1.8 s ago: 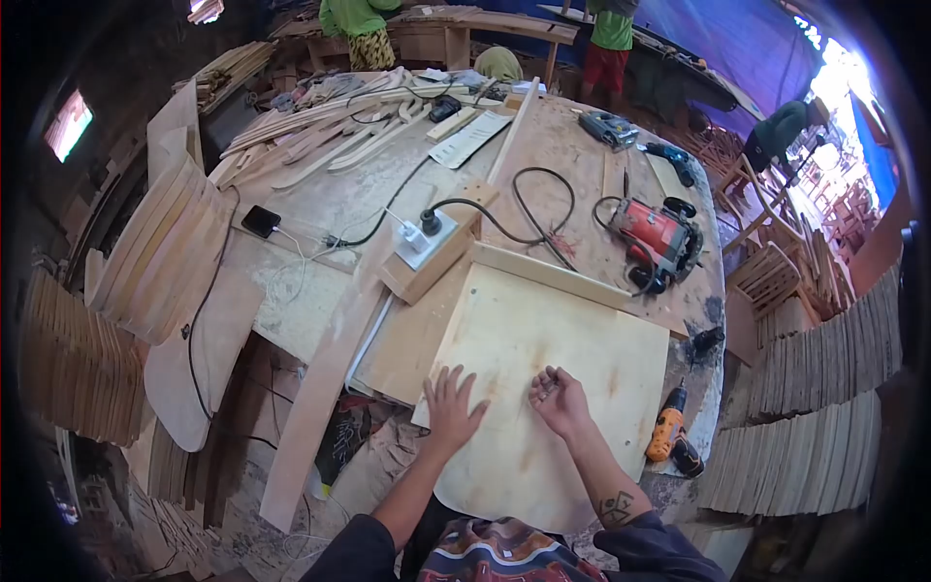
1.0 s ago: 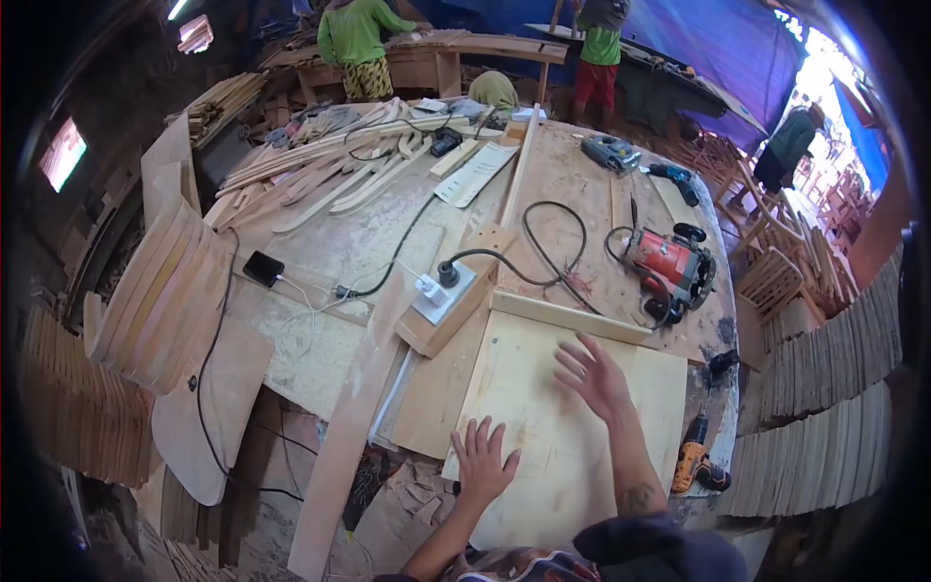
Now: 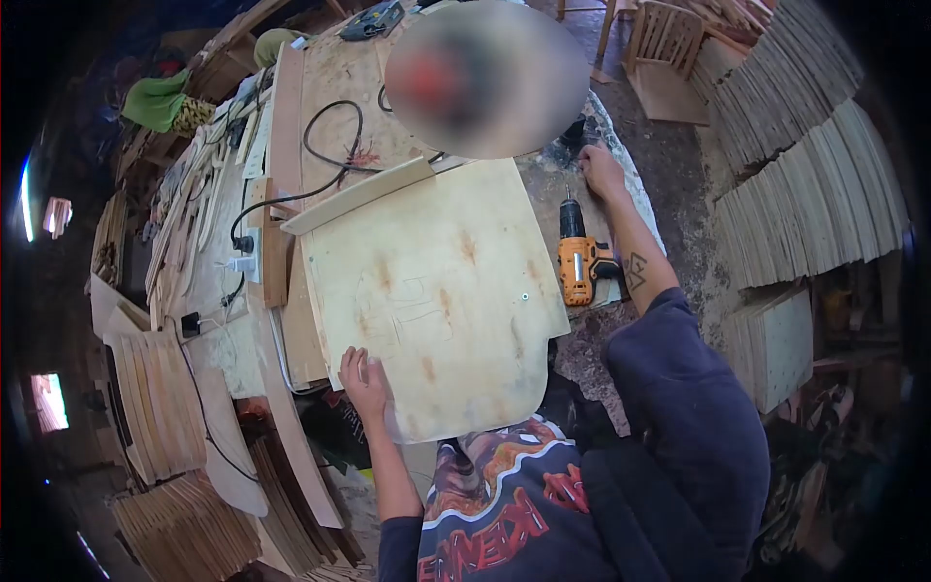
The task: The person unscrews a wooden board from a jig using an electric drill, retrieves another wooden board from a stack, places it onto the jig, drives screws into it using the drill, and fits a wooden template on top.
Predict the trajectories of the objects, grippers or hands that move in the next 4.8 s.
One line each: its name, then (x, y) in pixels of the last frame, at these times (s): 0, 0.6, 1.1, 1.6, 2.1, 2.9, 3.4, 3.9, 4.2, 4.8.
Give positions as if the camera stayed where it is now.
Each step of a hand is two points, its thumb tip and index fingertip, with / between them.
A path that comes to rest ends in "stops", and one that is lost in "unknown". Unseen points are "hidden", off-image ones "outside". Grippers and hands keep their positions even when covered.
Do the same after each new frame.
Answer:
orange cordless drill: (577, 265) (577, 265) (577, 265) (577, 265) (577, 265) (577, 265) (575, 302) (554, 313) (541, 319) (538, 314)
left hand: (371, 360)/(361, 350) (394, 333)/(399, 323) (385, 353)/(388, 343) (388, 355)/(390, 344) (386, 355)/(388, 344) (414, 325)/(400, 309) (500, 332)/(493, 316) (534, 371)/(532, 352) (563, 368)/(519, 303) (570, 342)/(528, 284)
right hand: (581, 160)/(579, 157) (479, 199)/(481, 192) (522, 278)/(523, 263) (529, 296)/(530, 286) (522, 296)/(529, 288) (609, 279)/(594, 230) (583, 340)/(583, 310) (571, 355)/(575, 325) (581, 347)/(582, 310) (577, 347)/(574, 307)

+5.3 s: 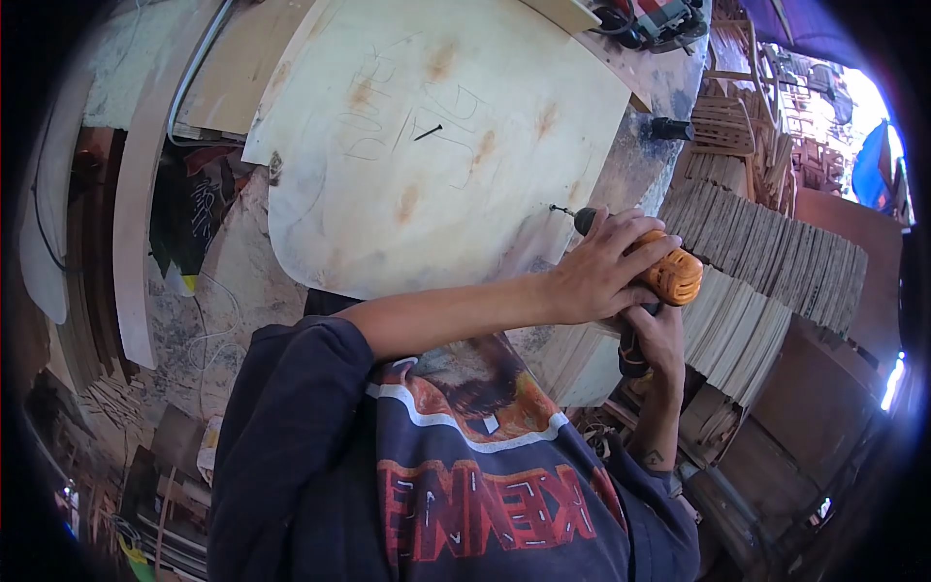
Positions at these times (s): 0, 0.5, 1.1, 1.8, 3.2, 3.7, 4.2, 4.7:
orange cordless drill: (653, 263) (651, 264) (650, 268) (650, 261) (627, 292) (581, 284) (538, 160) outside
black screw: (428, 132) (428, 132) (428, 132) (428, 132) hidden outside outside outside
left hand: (646, 298)/(669, 243) (644, 299)/(668, 243) (639, 300)/(667, 246) (540, 238)/(549, 199) outside outside outside outside
right hand: (627, 306)/(632, 270) (624, 308)/(628, 275) (621, 310)/(621, 272) (619, 289)/(620, 270) (585, 318)/(594, 293) (526, 307)/(544, 271) (473, 196)/(486, 156) outside

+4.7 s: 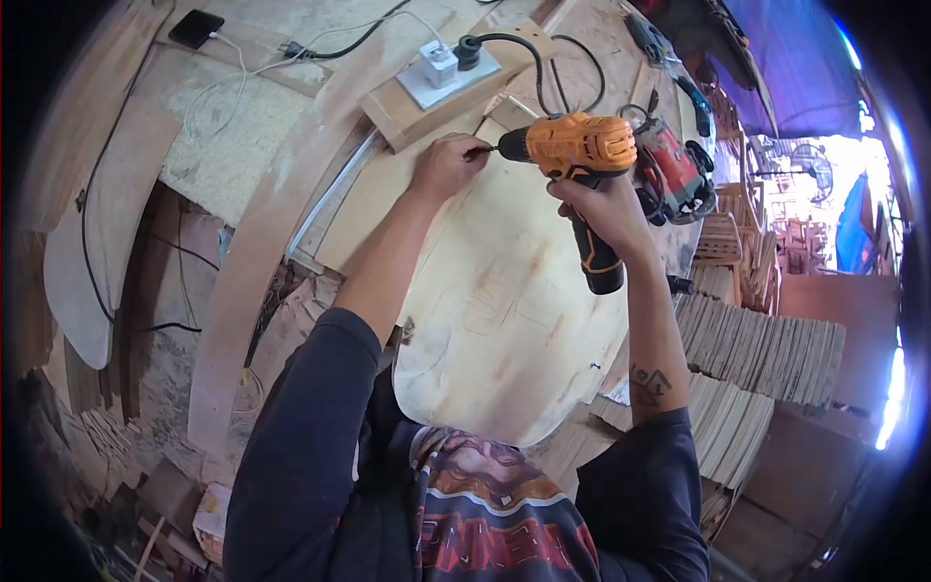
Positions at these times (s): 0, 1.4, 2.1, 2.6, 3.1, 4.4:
orange cordless drill: (579, 150) (575, 119) (568, 113) (601, 164) (633, 359) (637, 358)
plywood template with handwriting: (509, 291) (509, 291) (509, 291) (509, 291) (515, 291) (493, 329)
black screw: (595, 365) (595, 365) (595, 365) (595, 365) (595, 365) (583, 395)
black screw: (479, 150) (481, 152) (484, 151) (484, 151) (484, 151) (433, 207)
left hand: (483, 154)/(483, 145) (484, 157)/(484, 150) (452, 137)/(464, 128) (452, 134)/(462, 128) (403, 262)/(394, 237) (381, 337)/(365, 344)
right hand: (556, 190)/(559, 169) (560, 162)/(562, 153) (555, 157)/(554, 145) (573, 203)/(577, 181) (622, 373)/(643, 353) (585, 393)/(579, 386)

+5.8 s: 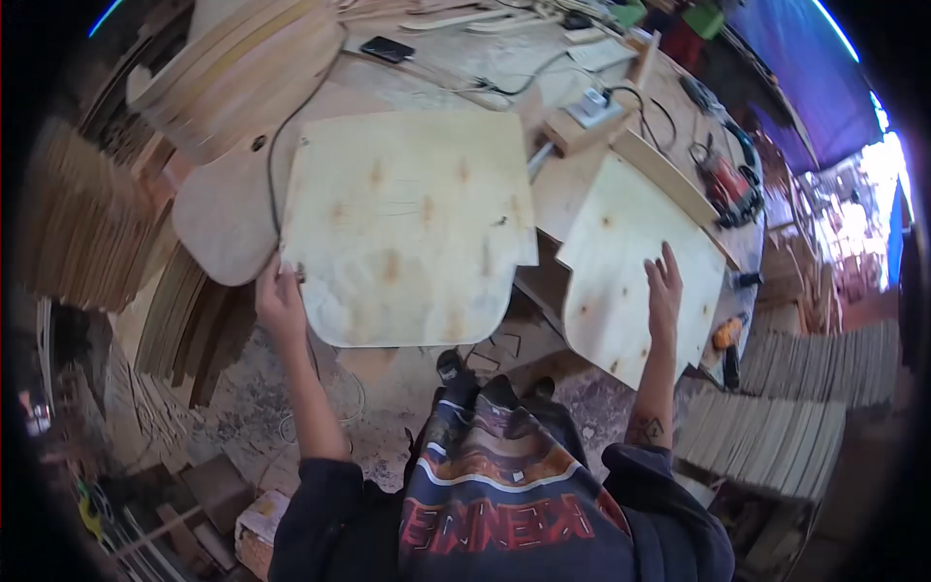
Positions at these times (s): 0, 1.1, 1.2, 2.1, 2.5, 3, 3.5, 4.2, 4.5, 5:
orange cordless drill: (729, 336) (744, 313) (743, 290) (662, 166) (657, 135) (652, 130) (654, 128) (656, 123) (653, 121) (661, 123)
plywood template with handwriting: (407, 226) (412, 206) stops
left hand: (284, 268)/(277, 257) (610, 331)/(604, 320) (609, 316)/(604, 300) (616, 312)/(612, 286) (640, 228)/(627, 211) (653, 134)/(657, 152) (655, 131)/(654, 151) (674, 112)/(666, 107) (675, 114)/(663, 108) (680, 119)/(669, 115)
right hand: (646, 263)/(660, 244) (729, 332)/(734, 317) (725, 306)/(726, 294) (649, 187)/(650, 192) (648, 153)/(650, 161) (645, 146)/(639, 159) (649, 144)/(643, 155) (647, 148)/(647, 151) (639, 144)/(646, 140) (646, 143)/(645, 140)

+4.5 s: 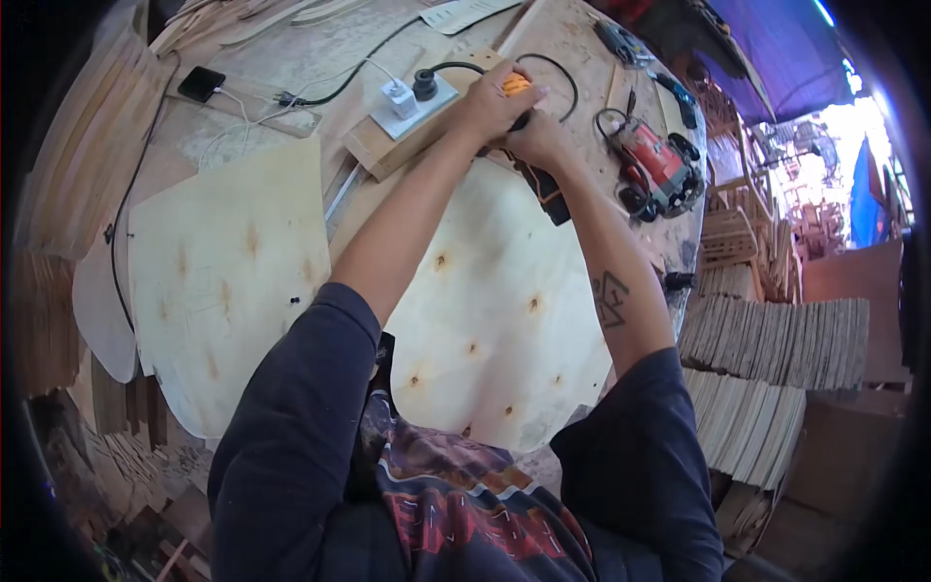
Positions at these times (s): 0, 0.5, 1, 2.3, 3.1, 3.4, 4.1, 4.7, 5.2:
orange cordless drill: (515, 102) (525, 105) (530, 96) (639, 457) (630, 436) (627, 435) (643, 417) (652, 425) (663, 433)
left hand: (543, 90)/(526, 82) (554, 97)/(538, 91) (566, 90)/(547, 81) (625, 344)/(630, 333) (562, 388)/(566, 378) (564, 391)/(566, 382) (561, 391)/(564, 385) (562, 392)/(564, 385) (572, 393)/(575, 377)
right hand: (491, 141)/(510, 128) (498, 142)/(500, 135) (503, 136)/(506, 132) (623, 465)/(627, 453) (613, 446)/(629, 419) (608, 443)/(627, 418) (624, 427)/(628, 414) (628, 442)/(627, 434) (634, 450)/(635, 440)

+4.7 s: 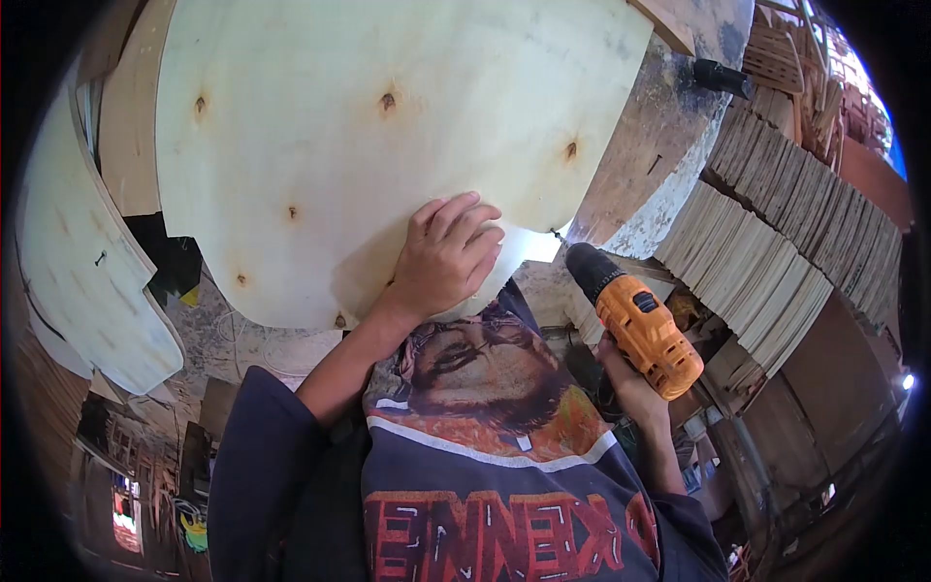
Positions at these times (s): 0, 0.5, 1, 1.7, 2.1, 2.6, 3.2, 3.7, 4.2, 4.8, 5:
orange cordless drill: (644, 332) (656, 355) (670, 312) (658, 231) (658, 231) (658, 231) (658, 231) (658, 231) hidden hidden hidden
plywood seat board with dark knots: (381, 143) (381, 143) (381, 143) (381, 143) (383, 130) (599, 292) (802, 386) (788, 347) stops
black screw: (557, 234) (572, 256) (599, 213) (630, 160) hidden hidden hidden hidden hidden hidden hidden
left hand: (491, 249)/(494, 237) (509, 251)/(513, 226) (631, 183)/(625, 158) (216, 312)/(207, 299) (208, 218)/(225, 189) (446, 357)/(457, 320) (828, 460)/(811, 472) (648, 252)/(629, 245) (792, 296)/(798, 285) (824, 290)/(828, 287) (825, 283)/(825, 279)
right hand: (600, 346)/(603, 329) (607, 366)/(610, 349) (637, 313)/(667, 286) (615, 271)/(627, 243) (487, 247)/(474, 217) (552, 414)/(561, 396) (685, 513)/(715, 497) (592, 339)/(585, 327) (743, 393)/(744, 394) (760, 375)/(759, 379) (759, 375)/(758, 380)

